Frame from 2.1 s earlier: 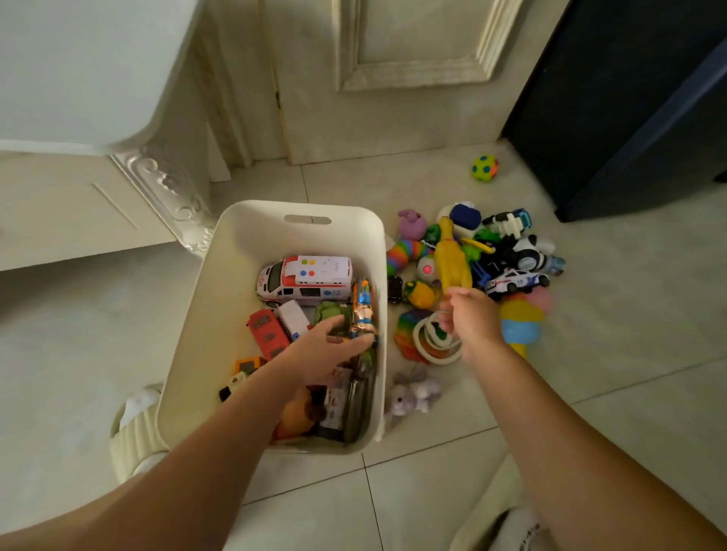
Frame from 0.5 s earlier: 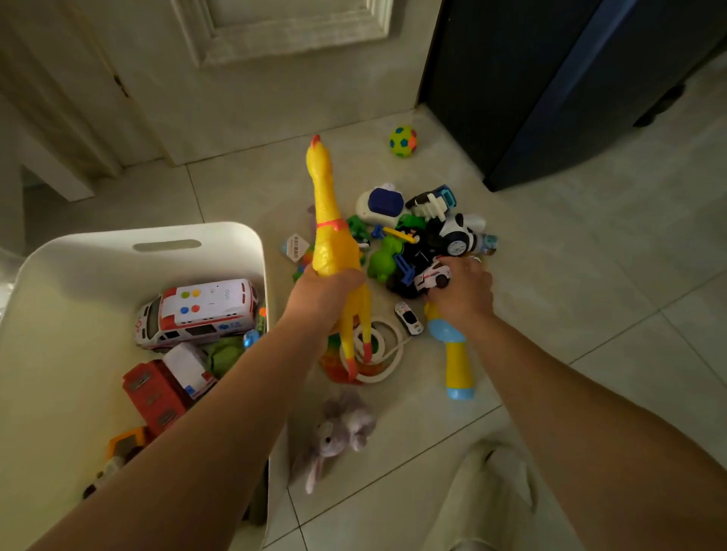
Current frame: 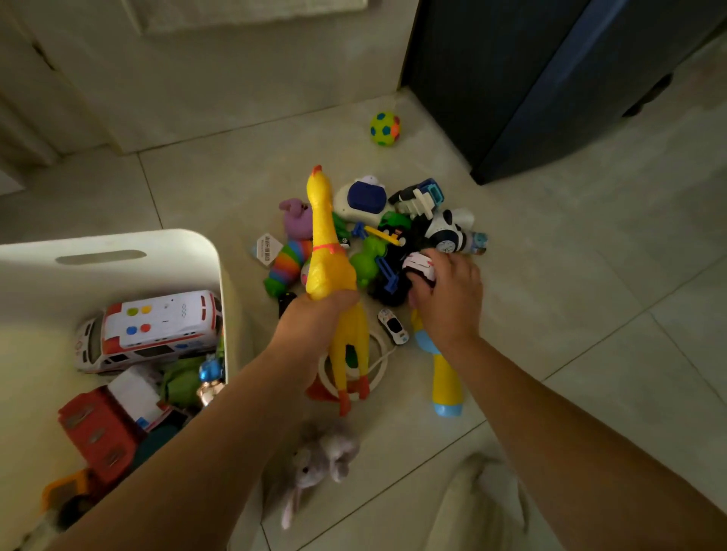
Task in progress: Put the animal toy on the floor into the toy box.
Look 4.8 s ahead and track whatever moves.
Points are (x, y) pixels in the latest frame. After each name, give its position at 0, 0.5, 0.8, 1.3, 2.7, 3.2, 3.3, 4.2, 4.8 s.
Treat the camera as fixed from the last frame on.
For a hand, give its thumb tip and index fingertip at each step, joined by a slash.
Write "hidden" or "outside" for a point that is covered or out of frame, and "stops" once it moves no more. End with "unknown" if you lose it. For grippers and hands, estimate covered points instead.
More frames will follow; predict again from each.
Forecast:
yellow rubber chicken: (333, 278) (341, 267) (284, 262) (290, 259) outside (84, 450) (127, 394) (50, 426) (50, 426)
white and black toy police car: (423, 268) (375, 237) (307, 229) (312, 224) outside outside outside (34, 443) (123, 412)
green frog toy with blue and yellow parts: (373, 259) (373, 259) (373, 259) (371, 254) (180, 451) stops
left hand: (357, 285)/(346, 299) (366, 275)/(360, 266) (309, 256)/(305, 263) (307, 262)/(312, 265) outside outside outside outside (52, 526)/(50, 444)
right hand: (410, 274)/(422, 253) (408, 207)/(377, 240) (393, 279)/(413, 250) (401, 264)/(403, 273) outside/(74, 394) outside/(37, 465) (31, 424)/(92, 424) (11, 461)/outside (99, 433)/(119, 399)

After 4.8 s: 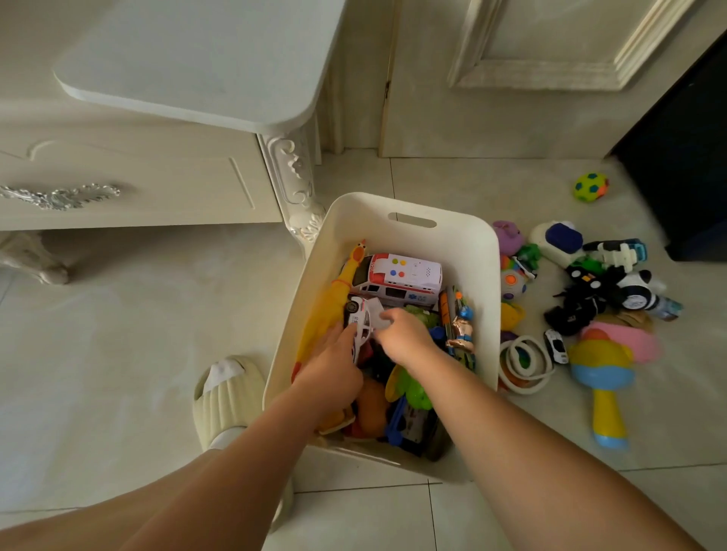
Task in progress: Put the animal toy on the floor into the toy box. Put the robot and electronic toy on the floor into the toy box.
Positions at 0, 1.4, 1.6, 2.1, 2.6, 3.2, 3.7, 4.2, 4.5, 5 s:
black robot toy: (579, 303) (580, 308) (569, 305) (542, 303) (547, 294) (554, 259) (571, 265) (587, 228) (404, 214) (323, 305)
green and black toy truck: (586, 270) (586, 270) (586, 270) (590, 275) (564, 283) (575, 254) (593, 261) (627, 222) (455, 210) (362, 305)
blue and white toy truck: (616, 252) (616, 252) (616, 252) (616, 252) (616, 252) (616, 252) (613, 249) (640, 247) (527, 217) (400, 299)
left hand: (354, 366)/(352, 320) (558, 326)/(552, 302) (557, 321)/(551, 303) (574, 288)/(561, 301) (565, 286)/(563, 288) (558, 236)/(588, 250) (577, 241)/(595, 257) (592, 200)/(618, 217) (411, 186)/(454, 204) (328, 288)/(360, 302)
right hand: (377, 327)/(379, 313) (584, 314)/(587, 296) (556, 325)/(561, 305) (587, 291)/(580, 275) (569, 302)/(587, 274) (573, 275)/(577, 259) (607, 259)/(611, 240) (657, 231)/(669, 215) (549, 209)/(552, 179) (407, 333)/(394, 302)

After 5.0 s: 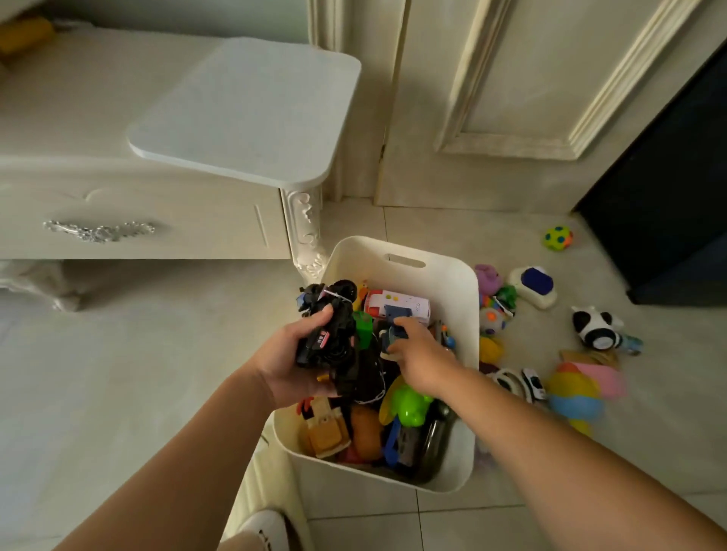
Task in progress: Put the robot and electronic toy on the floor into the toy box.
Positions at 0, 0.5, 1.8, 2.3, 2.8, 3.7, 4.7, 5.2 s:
black robot toy: (329, 329) (345, 346) (352, 357) (352, 379) (347, 402) hidden hidden hidden
green and black toy truck: (362, 331) (369, 346) (328, 434) stops
cream and blue electronic game toy: (534, 285) (534, 285) (534, 285) (534, 285) (534, 285) (534, 285) (516, 298) (522, 292)
white and navy robot toy: (599, 328) (599, 328) (599, 328) (599, 328) (599, 328) (599, 328) (599, 328) (592, 303)
left hand: (336, 315)/(361, 328) (356, 334)/(367, 349) (371, 353)/(366, 346) (325, 367)/(332, 357) (331, 370)/(334, 368) (527, 314)/(532, 307) (551, 272)/(534, 277) (550, 261)/(538, 267)
right hand: (399, 360)/(388, 332) (413, 365)/(385, 346) (376, 326)/(361, 331) (346, 383)/(354, 348) (362, 402)/(345, 378) (564, 322)/(564, 308) (566, 276)/(572, 263) (573, 306)/(603, 291)

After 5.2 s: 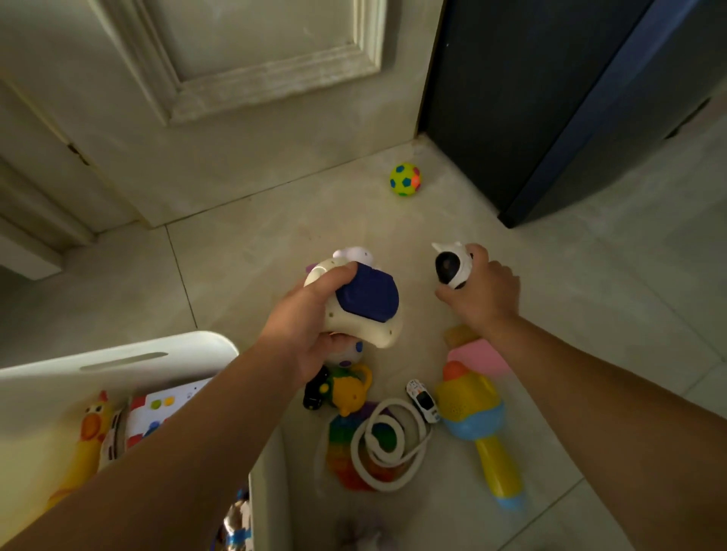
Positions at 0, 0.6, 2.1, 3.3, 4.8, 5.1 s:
cream and blue electronic game toy: (360, 299) (65, 399) (106, 444) (77, 431) (87, 449) (87, 449)
white and navy robot toy: (457, 267) (176, 352) (180, 432) (165, 444) (181, 433) (181, 433)
yellow and green pineapple rattle: (346, 390) (346, 390) (346, 390) (346, 390) (334, 388) (334, 398)
left hand: (353, 269)/(351, 272) outside (45, 543)/(30, 461) outside/(15, 462) (343, 381)/(331, 370) (347, 389)/(323, 390)
right hand: (433, 286)/(464, 247) (103, 403)/(147, 321) (176, 538)/(173, 487) outside/(152, 512) (339, 365)/(359, 358) (351, 343)/(360, 368)

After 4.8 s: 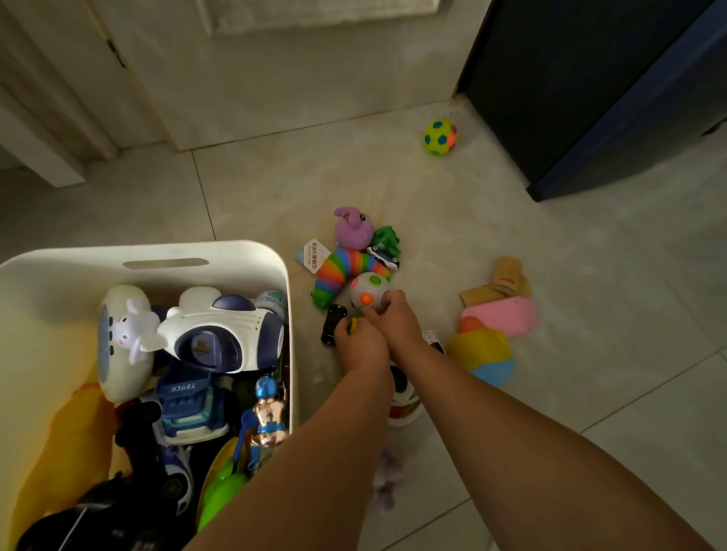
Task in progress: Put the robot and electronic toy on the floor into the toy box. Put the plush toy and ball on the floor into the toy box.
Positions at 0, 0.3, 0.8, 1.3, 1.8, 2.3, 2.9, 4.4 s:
yellow and green pineapple rattle: (353, 326) (358, 330) (337, 383) outside outside outside stops
white puzzle ball with colored dots: (369, 292) (385, 295) (410, 308) (146, 545) outside stops
pale purple plush bunny: (387, 479) (387, 479) (387, 479) hidden hidden hidden hidden (395, 419)
left hand: (363, 321)/(350, 312) (371, 325)/(347, 323) (338, 374)/(296, 319) outside outside/(124, 540) outside outside (421, 469)/(386, 397)
right hand: (360, 306)/(379, 303) (384, 279)/(383, 308) (437, 281)/(370, 293) outside/(129, 493) outside outside outside (467, 430)/(464, 410)

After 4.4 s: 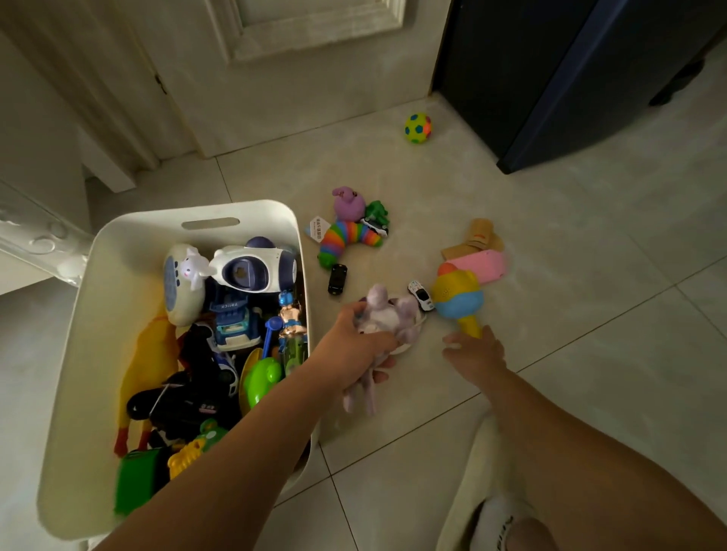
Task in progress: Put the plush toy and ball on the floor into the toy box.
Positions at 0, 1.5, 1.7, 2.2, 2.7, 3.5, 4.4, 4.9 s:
pale purple plush bunny: (383, 327) (40, 335) (80, 339) (203, 330) (199, 352) (200, 362) stops
yellow and blue toy hammer: (459, 300) (158, 332) (171, 335) (147, 337) stops
flat pink case: (477, 267) (477, 267) (477, 267) (477, 267) (477, 267) (477, 267) (428, 274) (413, 279)
left hand: (395, 337)/(372, 302) (14, 365)/(7, 323) (57, 368)/(38, 329) (193, 380)/(168, 319) (156, 385)/(150, 343) (400, 284)/(416, 257) (441, 270)/(417, 257) (417, 260)/(406, 261)
right hand: (448, 349)/(447, 339) (122, 398)/(120, 365) (120, 408)/(123, 386) (187, 329)/(204, 313) (193, 358)/(201, 319) (442, 275)/(454, 245) (425, 256)/(426, 259) (447, 251)/(455, 250)

